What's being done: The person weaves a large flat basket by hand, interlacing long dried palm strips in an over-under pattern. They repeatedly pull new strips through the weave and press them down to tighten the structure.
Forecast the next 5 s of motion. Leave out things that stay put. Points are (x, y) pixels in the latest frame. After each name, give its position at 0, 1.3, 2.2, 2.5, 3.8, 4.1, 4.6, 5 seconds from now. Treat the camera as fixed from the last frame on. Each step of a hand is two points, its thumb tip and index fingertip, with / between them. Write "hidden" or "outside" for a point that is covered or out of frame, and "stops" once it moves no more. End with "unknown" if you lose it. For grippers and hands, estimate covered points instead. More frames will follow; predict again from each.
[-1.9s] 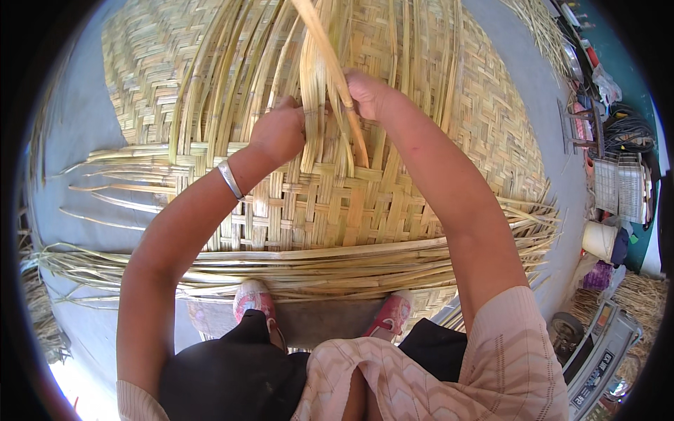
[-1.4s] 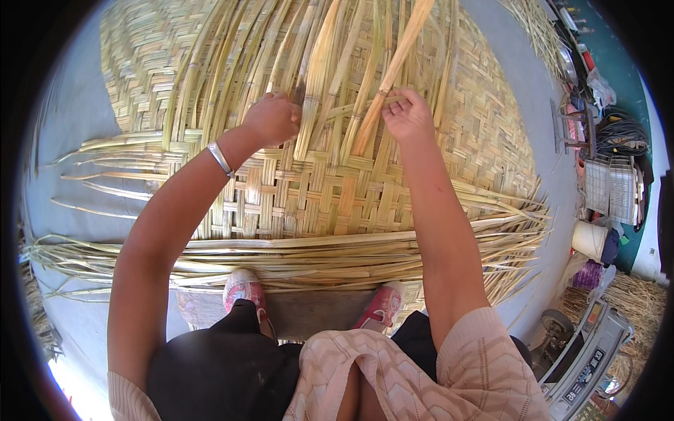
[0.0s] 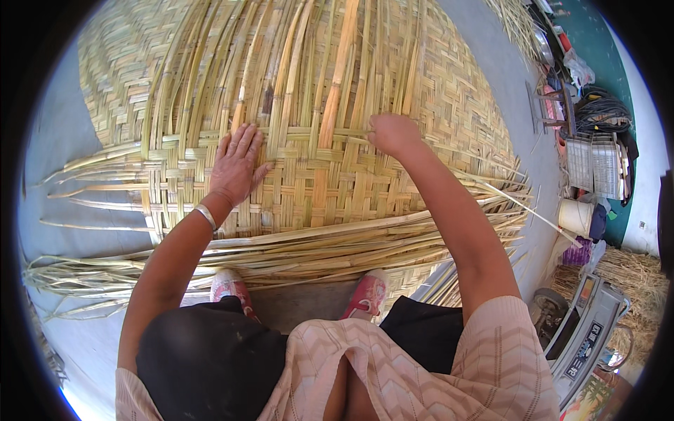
long yellow-green palm strip: (363, 134) (341, 145) (342, 145) (365, 143) (392, 129) hidden hidden hidden
tan palm strip pair: hidden hidden hidden hidden (420, 96) (418, 86) (409, 87) (411, 95)
left hand: (269, 163)/(258, 131) (265, 165)/(261, 138) (211, 158)/(204, 130) (208, 159)/(205, 130) (359, 143)/(349, 136) (349, 118)/(337, 112) (350, 118)/(334, 113) (353, 122)/(350, 107)
right hand: (372, 136)/(378, 133) (342, 149)/(351, 148) (344, 141)/(358, 147) (365, 145)/(377, 145) (436, 130)/(424, 129) (399, 105)/(395, 110) (396, 104)/(398, 109) (397, 105)/(396, 104)

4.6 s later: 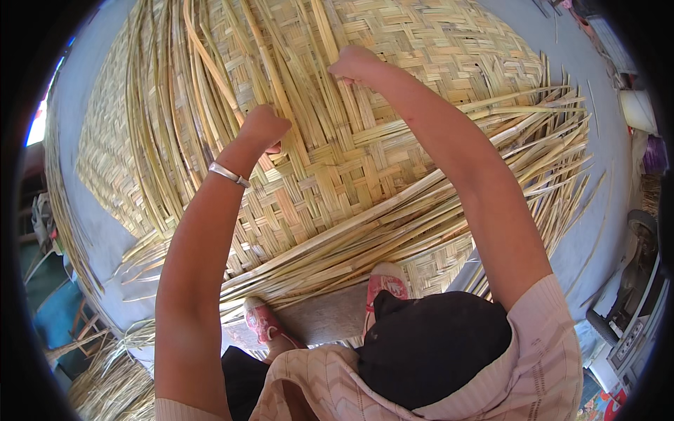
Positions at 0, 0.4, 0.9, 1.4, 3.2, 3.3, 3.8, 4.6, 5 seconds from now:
long yellow-green palm strip: hidden hidden hidden hidden (387, 77) (389, 79) (370, 83) (374, 103) (372, 105)
bunch of straw-colored palm strips: (274, 79) (275, 84) (275, 84) (276, 83) (283, 73) (287, 78) (292, 83) (289, 87) (290, 89)
tan palm strip pair: (332, 47) (334, 55) (334, 57) (342, 52) (337, 65) stops
left hand: (286, 123)/(277, 124) (284, 127)/(280, 112) (284, 118)/(285, 116) (283, 108)/(292, 112) (305, 130)/(307, 122) (305, 128)/(305, 120) (307, 121)/(304, 126) (290, 138)/(284, 135) (286, 127)/(279, 107)
right hand: (336, 71)/(342, 75) (326, 76)/(333, 72) (329, 88)/(335, 80) (337, 71)/(332, 77) (477, 54)/(479, 56) (479, 42)/(482, 46) (402, 64)/(406, 58) (393, 97)/(390, 93) (379, 101)/(393, 101)

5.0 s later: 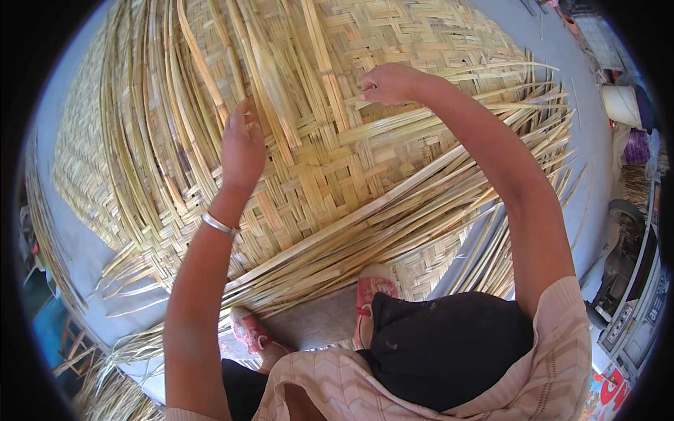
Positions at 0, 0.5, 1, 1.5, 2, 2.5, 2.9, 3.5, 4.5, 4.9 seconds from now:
long yellow-green palm strip: (356, 101) (355, 116) (359, 119) (352, 103) (352, 107) (351, 106) (351, 108) (350, 120) (332, 125) (319, 129)
left hand: (266, 126)/(258, 104) (323, 157)/(303, 127) (316, 168)/(296, 141) (315, 169)/(291, 143) (299, 158)/(274, 138) (294, 125)/(271, 117) (301, 131)/(270, 120) (297, 154)/(270, 134) (309, 180)/(281, 142) (308, 181)/(284, 152)
right hand: (364, 97)/(378, 97) (358, 118)/(369, 112) (364, 121)/(373, 114) (358, 111)/(362, 100) (360, 119)/(373, 113) (355, 105)/(368, 105) (353, 112)/(365, 106) (364, 119)/(366, 116) (312, 120)/(314, 107) (280, 133)/(286, 124)

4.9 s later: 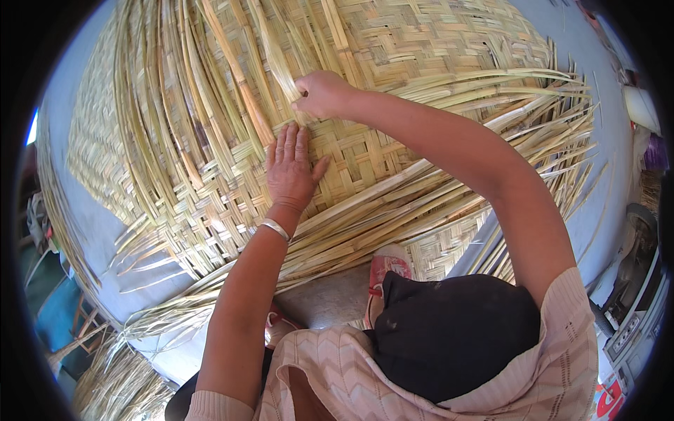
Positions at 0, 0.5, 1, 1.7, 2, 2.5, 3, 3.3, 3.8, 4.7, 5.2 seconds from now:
long yellow-green palm strip: (337, 105) (341, 103) (369, 94) (341, 110) stops
left hand: (325, 157)/(301, 127) (321, 159)/(302, 135) (336, 137)/(316, 105) (344, 151)/(326, 120) (245, 172)/(233, 172) (234, 178)/(225, 179) (232, 181)/(227, 181) (234, 181)/(226, 184) (234, 180)/(227, 181) (237, 172)/(222, 182) (238, 155)/(222, 165)
right hand: (297, 108)/(303, 100) (310, 79)/(321, 79) (376, 89)/(387, 85) (386, 106)/(377, 93) (394, 113)/(379, 96) (395, 112)/(380, 94) (403, 114)/(385, 94) (397, 116)/(385, 95) stops

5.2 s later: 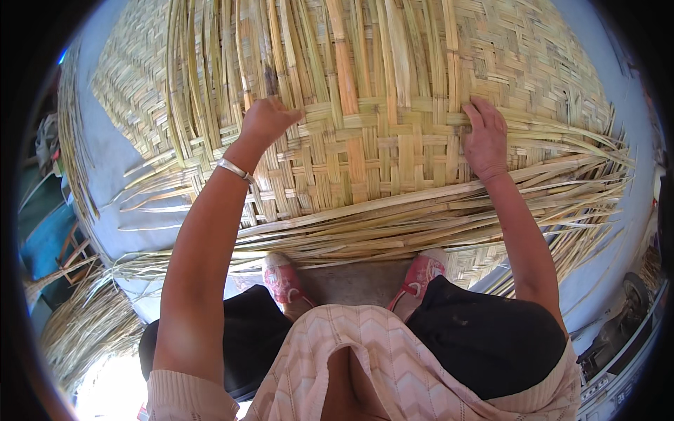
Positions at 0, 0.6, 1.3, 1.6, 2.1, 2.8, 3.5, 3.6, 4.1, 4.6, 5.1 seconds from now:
left hand: (302, 113)/(279, 119) (267, 107)/(263, 112) (229, 152)/(225, 153) (232, 150)/(229, 147) (231, 145)/(231, 139) (223, 158)/(216, 157) (221, 160)/(221, 157) (220, 159)/(218, 158) (214, 167)/(212, 166) (217, 167)/(215, 166) (225, 153)/(199, 127)
right hand: (470, 129)/(466, 106) (469, 124)/(465, 104) (461, 138)/(448, 122) (310, 134)/(308, 126) (286, 126)/(285, 124) (282, 142)/(278, 134) (281, 144)/(279, 136) (279, 143)/(277, 136) (277, 150)/(278, 145) (276, 155)/(276, 148) (282, 144)/(280, 113)

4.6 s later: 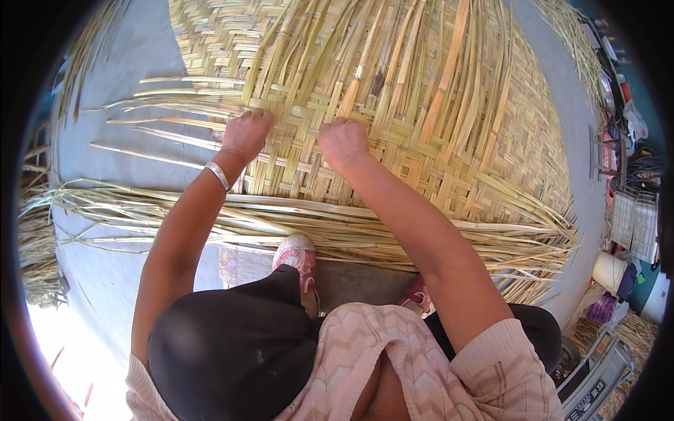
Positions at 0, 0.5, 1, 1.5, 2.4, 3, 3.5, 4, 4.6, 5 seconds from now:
long pale palm strip: (358, 213) (358, 213) (358, 213) (369, 211) (326, 155) (371, 19) (385, 38) (306, 112) (445, 162) (447, 168)
left hand: (268, 126)/(264, 124) (290, 117)/(281, 78) (283, 120)/(278, 88) (310, 205)/(307, 200) (186, 170)/(189, 161) unknown
right hand: (336, 145)/(337, 138) (352, 138)/(362, 113) (353, 146)/(363, 114) (465, 221)/(465, 210) (546, 196)/(539, 185) (516, 195)/(509, 188) (522, 206)/(515, 199) (510, 200)/(503, 195) (530, 173)/(524, 171) (498, 90)/(502, 84)

